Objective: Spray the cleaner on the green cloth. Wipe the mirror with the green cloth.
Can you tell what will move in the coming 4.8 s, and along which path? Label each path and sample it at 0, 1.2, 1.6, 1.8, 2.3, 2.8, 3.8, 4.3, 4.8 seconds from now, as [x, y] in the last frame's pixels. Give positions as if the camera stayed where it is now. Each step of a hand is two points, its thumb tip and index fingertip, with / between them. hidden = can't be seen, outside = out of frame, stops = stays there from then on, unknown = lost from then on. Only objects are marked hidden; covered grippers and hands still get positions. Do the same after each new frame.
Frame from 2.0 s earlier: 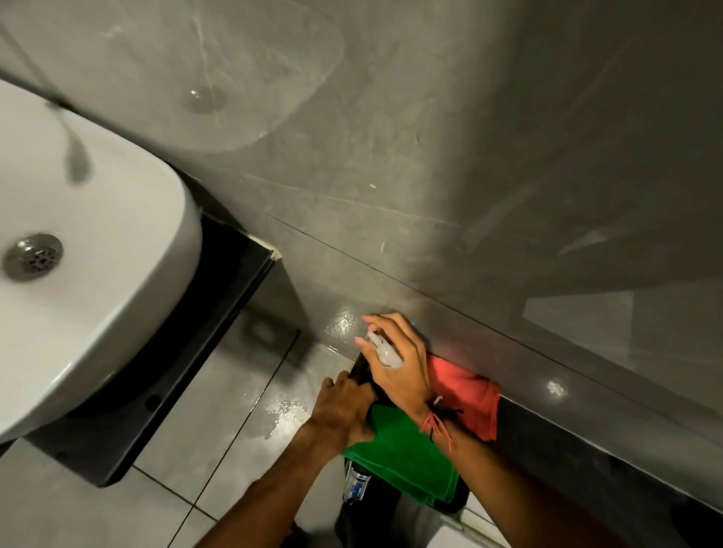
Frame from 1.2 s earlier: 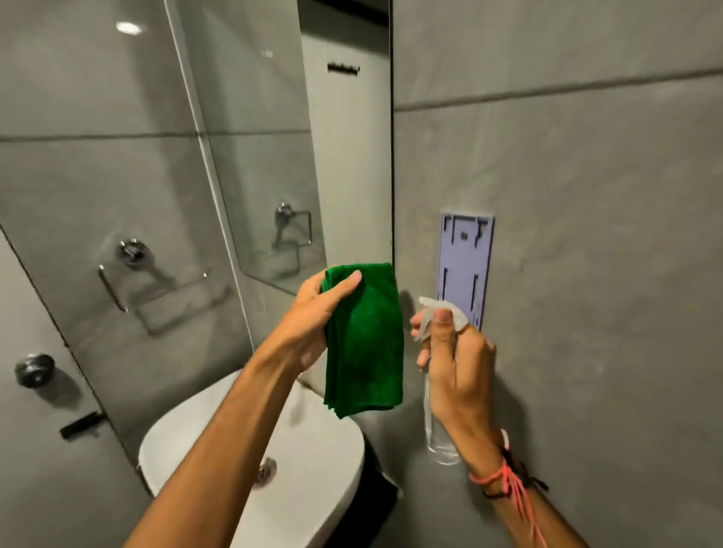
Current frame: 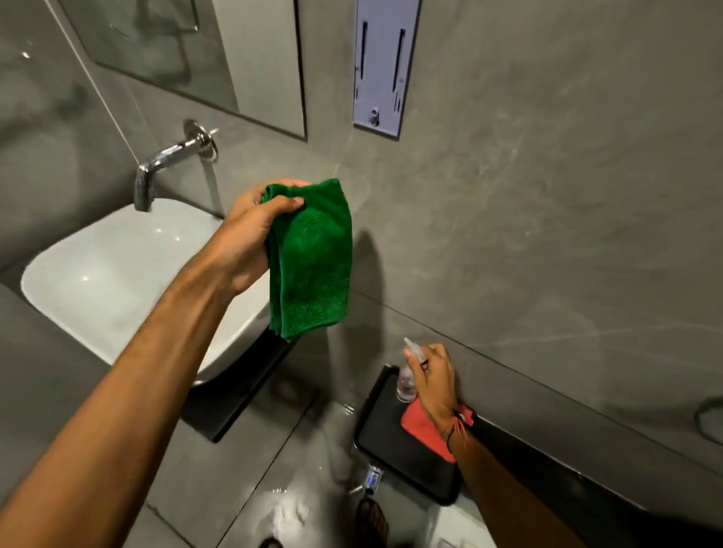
green cloth: [310, 258] outside hidden hidden outside [179, 50] [200, 28] hidden hidden
right hand: [411, 351]/[415, 351] outside unknown

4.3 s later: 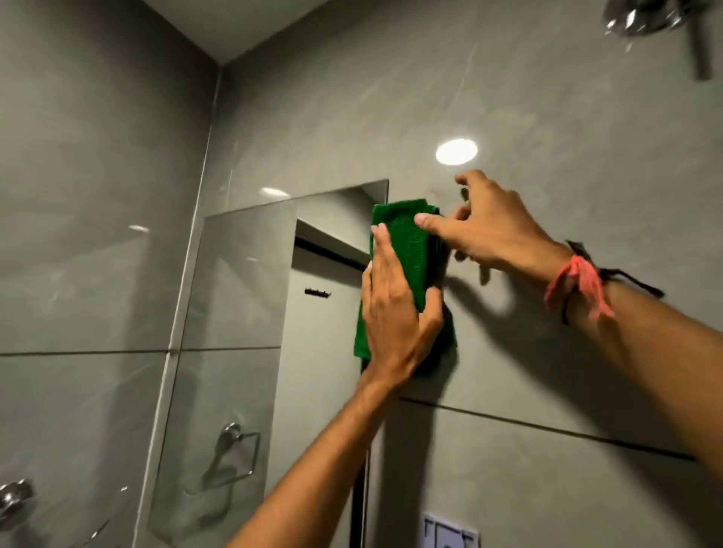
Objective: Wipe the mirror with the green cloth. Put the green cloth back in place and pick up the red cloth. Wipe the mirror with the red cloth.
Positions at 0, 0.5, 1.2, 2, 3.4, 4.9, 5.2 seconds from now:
green cloth: [407, 282] [572, 318] hidden hidden hidden hidden hidden
red cloth: hidden hidden hidden hidden [234, 316] [202, 510] [277, 445]
left hand: [433, 291]/[381, 230] [519, 343]/[514, 333] outside unknown
right hand: [414, 216]/[454, 179] [604, 239]/[599, 244] unknown

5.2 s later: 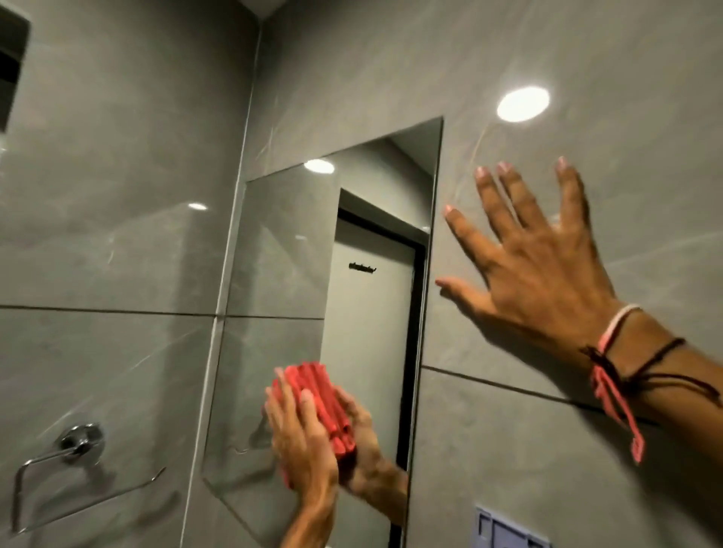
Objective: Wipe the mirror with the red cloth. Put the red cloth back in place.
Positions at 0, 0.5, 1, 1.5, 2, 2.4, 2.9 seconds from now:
red cloth: [316, 412] [290, 236] [331, 545] [503, 135] outside hidden hidden
left hand: [302, 389]/[277, 368] [296, 221]/[281, 200] [341, 500]/[297, 483] [527, 163]/[451, 80] [658, 171]/[559, 142] outside unknown
right hand: [440, 273]/[454, 195] [454, 267]/[470, 188] [479, 227]/[498, 166] [528, 43]/[549, 67] outside unknown

